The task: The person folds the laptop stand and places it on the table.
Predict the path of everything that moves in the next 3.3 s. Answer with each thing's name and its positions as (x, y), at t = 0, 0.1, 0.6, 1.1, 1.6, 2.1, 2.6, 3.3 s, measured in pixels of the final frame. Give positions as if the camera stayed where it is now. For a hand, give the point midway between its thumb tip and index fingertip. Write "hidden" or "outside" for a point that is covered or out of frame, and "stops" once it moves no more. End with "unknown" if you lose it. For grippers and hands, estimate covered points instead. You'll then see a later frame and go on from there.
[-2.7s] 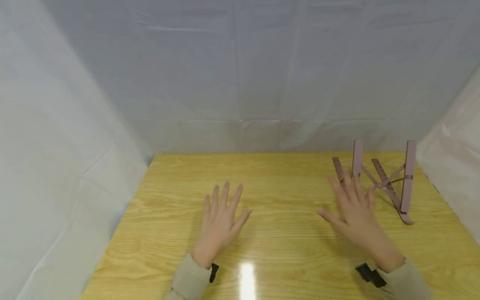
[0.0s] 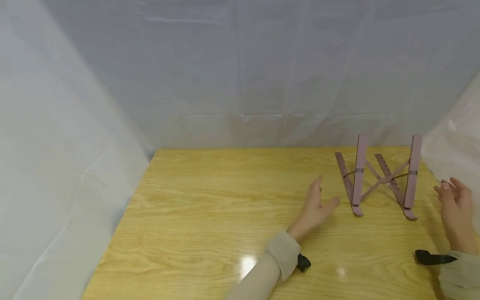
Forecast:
left hand: (320, 184) (323, 186) (339, 196) (349, 204) (350, 205) (350, 208) (347, 203) (346, 203)
right hand: (434, 181) (427, 181) (403, 190) (390, 194) stops

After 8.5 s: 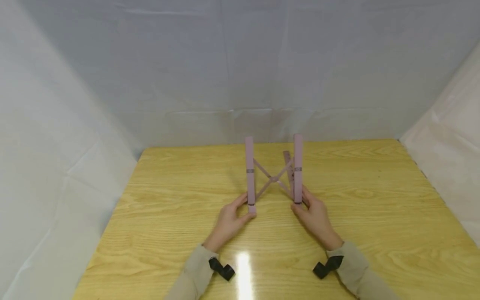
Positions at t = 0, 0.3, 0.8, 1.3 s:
left hand: (247, 200) (246, 201) (240, 193) (233, 175)
right hand: (288, 192) (287, 192) (293, 185) (299, 175)

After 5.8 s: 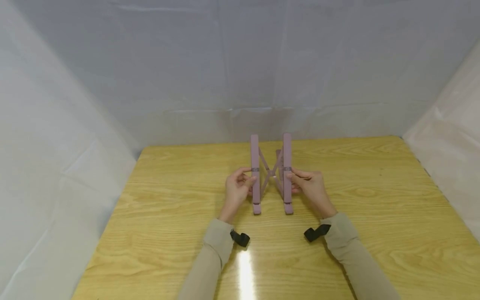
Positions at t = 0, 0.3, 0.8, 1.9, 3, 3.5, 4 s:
left hand: (249, 173) (250, 173) (254, 174) (258, 173) stops
right hand: (281, 170) (279, 170) (277, 170) (270, 170) (268, 171) (268, 171) (270, 167)

